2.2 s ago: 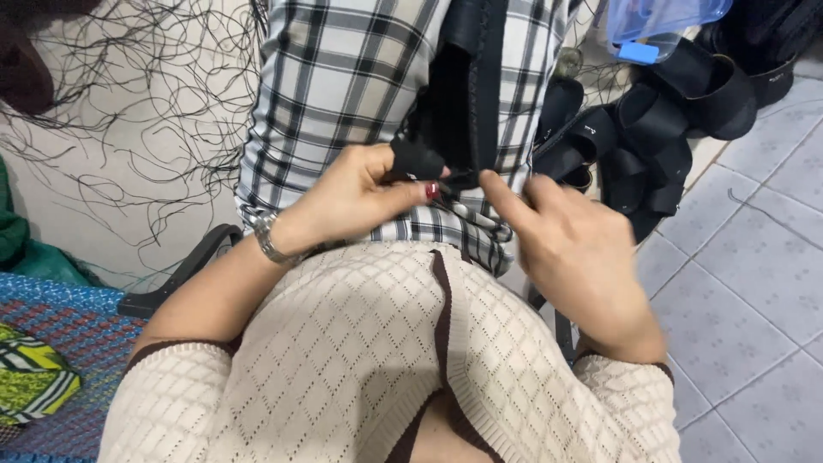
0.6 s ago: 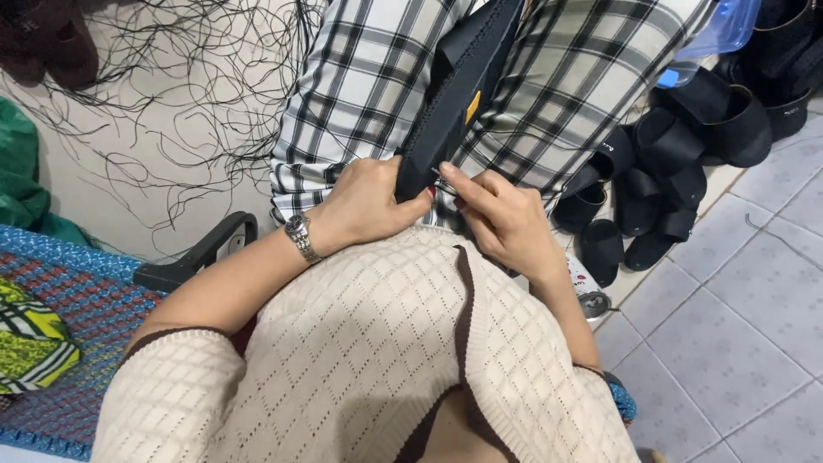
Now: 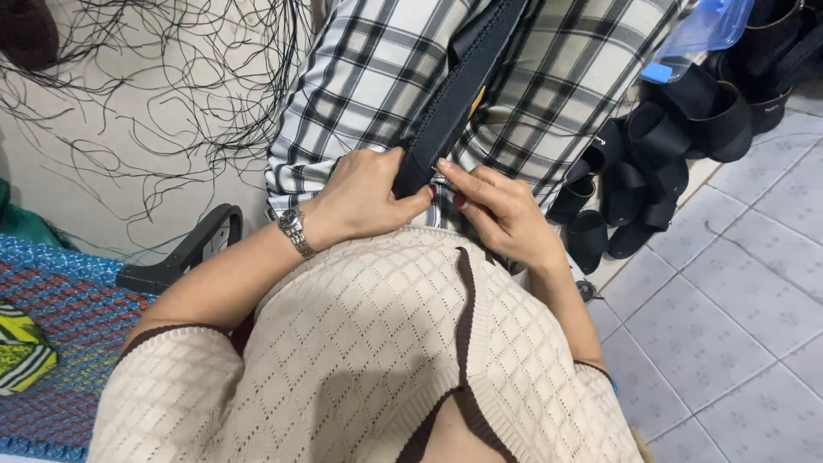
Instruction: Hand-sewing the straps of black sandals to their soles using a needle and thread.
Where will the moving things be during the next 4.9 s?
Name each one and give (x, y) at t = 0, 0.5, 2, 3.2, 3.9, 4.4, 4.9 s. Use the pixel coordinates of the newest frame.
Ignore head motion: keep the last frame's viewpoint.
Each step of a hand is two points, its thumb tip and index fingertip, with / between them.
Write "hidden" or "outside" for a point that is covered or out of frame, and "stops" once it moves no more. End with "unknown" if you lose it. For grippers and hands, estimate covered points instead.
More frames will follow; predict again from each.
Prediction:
black sandal: (463, 80) (466, 78) (490, 74) (484, 83) (477, 84) (477, 84) (467, 66)
sewing awl: (445, 183) (446, 189) (472, 180) (467, 183) (555, 209) (543, 194) (537, 210)
black sewing thread: hidden hidden (393, 155) (419, 177) (325, 119) (359, 135) (403, 161)
left hand: (434, 191)/(398, 188) (433, 187)/(405, 182) (351, 164)/(323, 175) (430, 199)/(405, 177) (246, 67)/(236, 40) (287, 90)/(299, 36) (432, 169)/(419, 146)
right hand: (461, 198)/(440, 166) (460, 192)/(435, 165) (458, 184)/(457, 160) (463, 206)/(453, 180) (519, 207)/(531, 179) (533, 195)/(532, 184) (546, 221)/(550, 191)

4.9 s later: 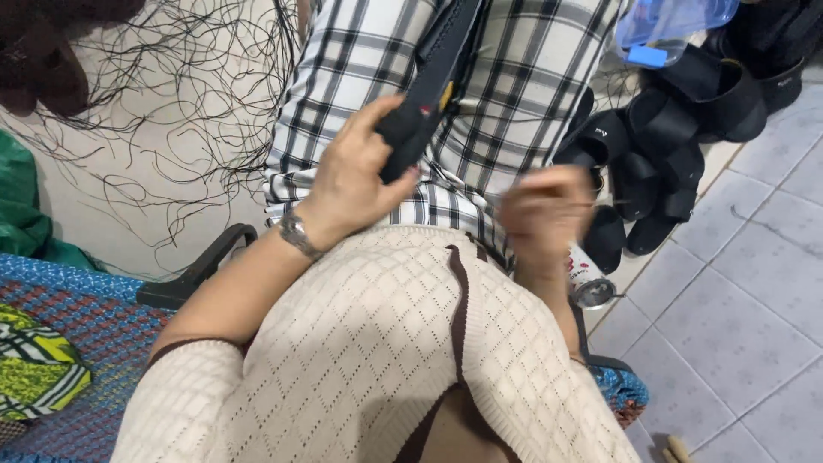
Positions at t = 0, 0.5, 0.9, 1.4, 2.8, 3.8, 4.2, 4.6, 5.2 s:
black sandal: (437, 71) (428, 80) (423, 73) (419, 70) (425, 66) stops
sewing awl: (517, 199) (459, 203) (738, 234) (416, 164) (416, 156) (452, 191) (436, 184) (461, 178) (456, 180)
black sewing thread: (384, 165) (426, 185) hidden hidden (357, 138) (419, 170) (410, 165) (426, 164) (428, 165)
left hand: (414, 171)/(399, 150) (413, 174)/(388, 150) (402, 163)/(376, 146) (408, 167)/(367, 175) (337, 181)/(344, 159) (387, 161)/(372, 161) (379, 165)/(367, 146) (395, 162)/(369, 147) (404, 153)/(368, 156)
right hand: (526, 209)/(528, 179) (438, 214)/(440, 189) (794, 288)/(748, 226) (442, 182)/(413, 151) (416, 166)/(408, 131) (477, 207)/(454, 186) (444, 195)/(435, 177) (466, 187)/(467, 176) (460, 183)/(465, 180)

